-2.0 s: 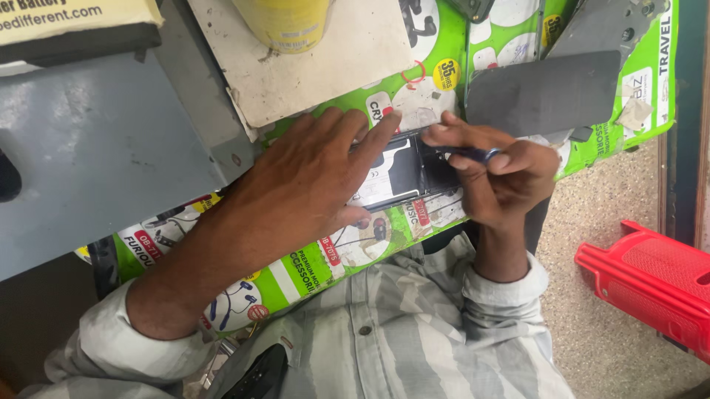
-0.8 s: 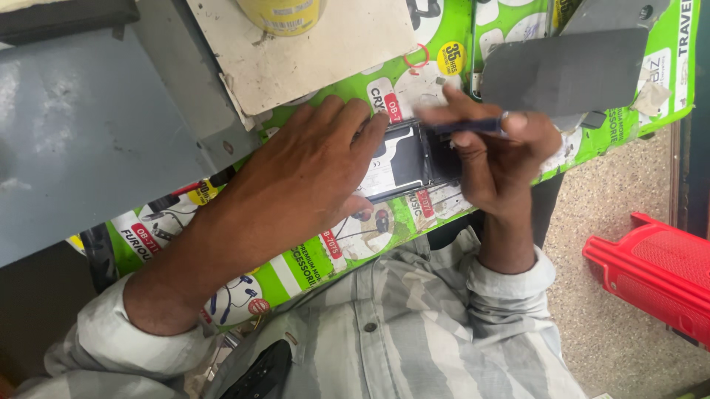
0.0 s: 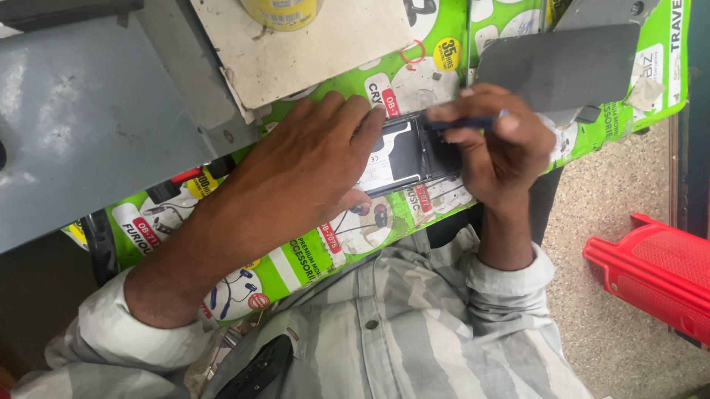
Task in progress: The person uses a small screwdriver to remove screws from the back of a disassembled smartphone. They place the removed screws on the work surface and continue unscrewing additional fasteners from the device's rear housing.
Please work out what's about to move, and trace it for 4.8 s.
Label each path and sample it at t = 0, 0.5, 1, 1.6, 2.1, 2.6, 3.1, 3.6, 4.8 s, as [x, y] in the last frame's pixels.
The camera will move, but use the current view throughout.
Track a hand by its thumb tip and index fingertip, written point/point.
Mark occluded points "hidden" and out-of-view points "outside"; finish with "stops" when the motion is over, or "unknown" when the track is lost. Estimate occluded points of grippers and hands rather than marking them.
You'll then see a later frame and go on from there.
small blue screwdriver: [466, 123] [461, 122] [464, 116] [466, 123] [513, 114] [481, 152] [500, 133] [530, 103] [488, 98]
left hand: [359, 202]/[375, 121] [374, 189]/[384, 127] [377, 185]/[390, 120] [373, 182]/[385, 120] [383, 178]/[370, 141] [392, 174]/[374, 165] [350, 80]/[346, 58] [382, 103]/[356, 41] [379, 167]/[383, 142]
right hand: [444, 120]/[492, 104] [439, 129]/[498, 113] [428, 130]/[500, 107] [449, 121]/[500, 108] [478, 117]/[592, 97] [447, 156]/[544, 140] [466, 129]/[575, 118] [496, 103]/[595, 96] [455, 109]/[519, 87]

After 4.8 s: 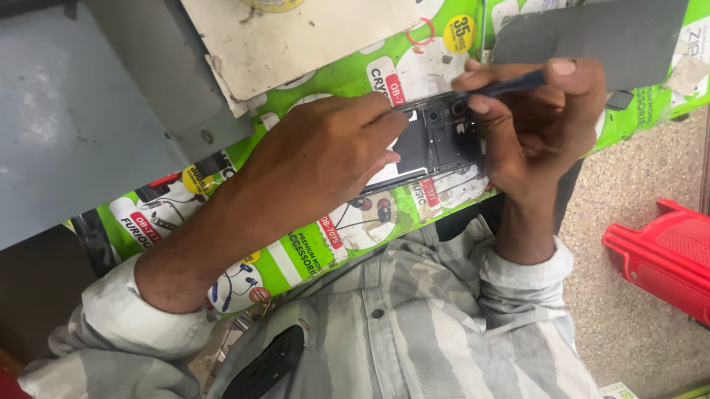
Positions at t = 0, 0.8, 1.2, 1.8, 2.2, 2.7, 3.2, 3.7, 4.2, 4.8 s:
small blue screwdriver: [506, 86] [471, 97] [477, 105] [481, 112] [481, 111] [499, 102] [489, 117] [480, 119] [532, 120] [506, 136]
left hand: [385, 163]/[389, 136] [383, 202]/[395, 107] [385, 200]/[381, 106] [378, 207]/[377, 118] [379, 213]/[378, 121] [322, 158]/[378, 49] [380, 122]/[391, 98] [404, 142]/[408, 126] [414, 147]/[423, 125] [408, 173]/[386, 153]
right hand: [469, 98]/[542, 75] [439, 116]/[497, 96] [449, 115]/[507, 95] [438, 117]/[514, 101] [460, 123]/[512, 105] [456, 127]/[536, 107] [465, 120]/[526, 108] [445, 124]/[520, 109] [495, 107]/[618, 116] [475, 138]/[586, 124]

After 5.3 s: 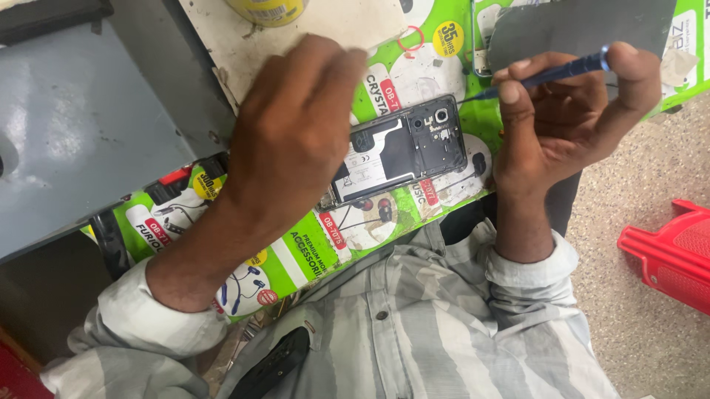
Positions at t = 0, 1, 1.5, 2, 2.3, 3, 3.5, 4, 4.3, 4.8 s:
small blue screwdriver: [537, 80] [499, 89] [529, 80] [522, 75] [490, 94] [485, 95] [484, 98] [486, 93] [492, 93] [498, 100]
left hand: [337, 89]/[355, 60] [370, 109]/[379, 63] outside outside [441, 296]/[477, 281] [381, 208]/[365, 126] [381, 208]/[366, 120] [383, 208]/[366, 118] [386, 207]/[366, 122] [388, 202]/[365, 126]
right hand: [505, 81]/[603, 66] [470, 90]/[540, 73] [506, 89]/[552, 69] [487, 84]/[552, 59] [461, 110]/[543, 85] [460, 106]/[516, 82] [453, 114]/[526, 82] [464, 112]/[530, 90] [475, 108]/[539, 87] [465, 116]/[540, 93]

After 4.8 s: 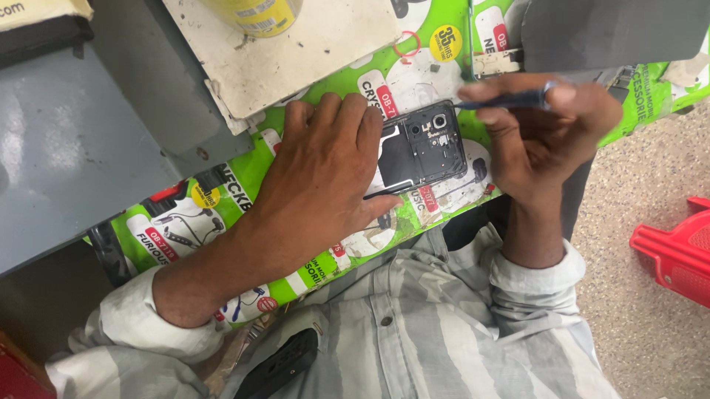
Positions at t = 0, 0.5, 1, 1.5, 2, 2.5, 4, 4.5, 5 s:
small blue screwdriver: [506, 101] [497, 110] [491, 105] [533, 90] [547, 88] [524, 82] [513, 104] [515, 91] [536, 109]
left hand: [391, 204]/[367, 127] [391, 205]/[367, 125] [390, 207]/[389, 111] [387, 208]/[387, 116] [389, 208]/[384, 116] [387, 208]/[383, 115] [386, 208]/[382, 118] [387, 209]/[383, 116] [392, 206]/[390, 122]
right hand: [471, 116]/[550, 94] [477, 102]/[541, 91] [458, 111]/[547, 94] [491, 90]/[597, 77] [499, 90]/[617, 76] [483, 87]/[583, 66] [474, 107]/[569, 96] [479, 94]/[574, 71] [487, 113]/[603, 99]

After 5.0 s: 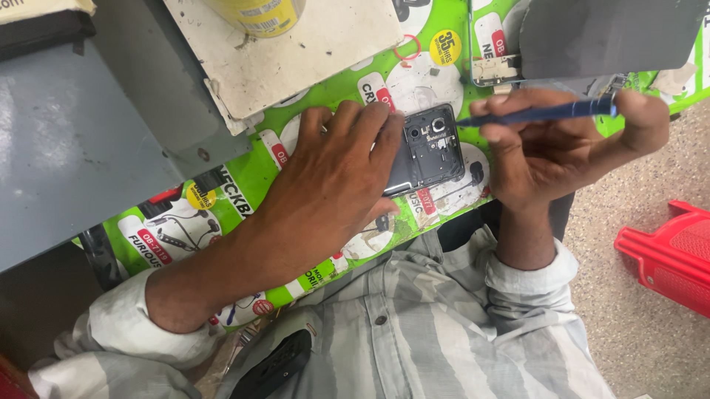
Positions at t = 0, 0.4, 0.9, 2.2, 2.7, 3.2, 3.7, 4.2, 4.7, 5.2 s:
small blue screwdriver: [539, 114] [498, 155] [507, 120] [484, 152] [470, 149] [466, 141] [475, 138] [481, 142] [472, 135] [486, 140]
left hand: [394, 209]/[394, 125] [410, 169]/[395, 166] [307, 85]/[336, 22] [403, 214]/[411, 100] [402, 214]/[409, 103] [414, 178]/[419, 113] [403, 156]/[404, 93] [312, 150]/[328, 178] [360, 168]/[381, 174] [401, 202]/[402, 111]
right hand: [489, 117]/[606, 106] [472, 150]/[563, 140] [473, 121]/[561, 98] [446, 150]/[509, 152] [425, 168]/[483, 151] [444, 142]/[472, 143] [456, 149]/[501, 136] [447, 155]/[499, 142] [449, 157]/[502, 137] [461, 139]/[509, 125]

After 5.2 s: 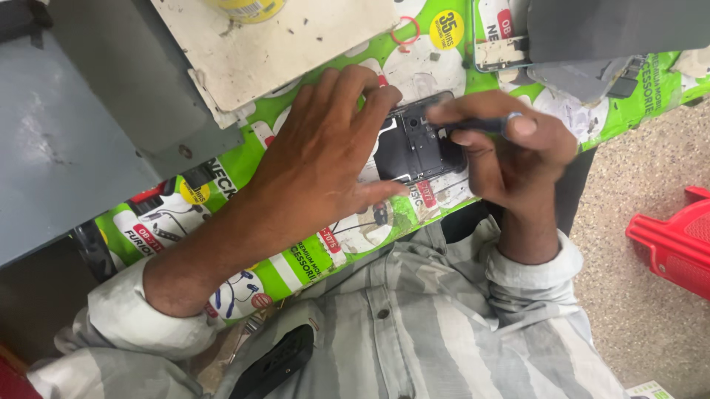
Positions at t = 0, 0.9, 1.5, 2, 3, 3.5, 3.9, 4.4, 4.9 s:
small blue screwdriver: [479, 125] [483, 113] [510, 116] [511, 116] [449, 163] [444, 175] [438, 153] [444, 170] [440, 167]
left hand: [395, 193]/[392, 97] [397, 197]/[390, 95] [410, 190]/[418, 120] [407, 174]/[414, 116] [321, 57]/[326, 15] [390, 117]/[398, 84] [399, 143]/[419, 101] [404, 172]/[444, 132] [434, 192]/[409, 164]
right hand: [455, 126]/[501, 108] [457, 130]/[515, 107] [471, 120]/[572, 106] [470, 124]/[577, 103] [424, 188]/[473, 165] [423, 182]/[452, 182] [425, 188]/[433, 155] [428, 175]/[451, 184] [430, 177]/[442, 172]

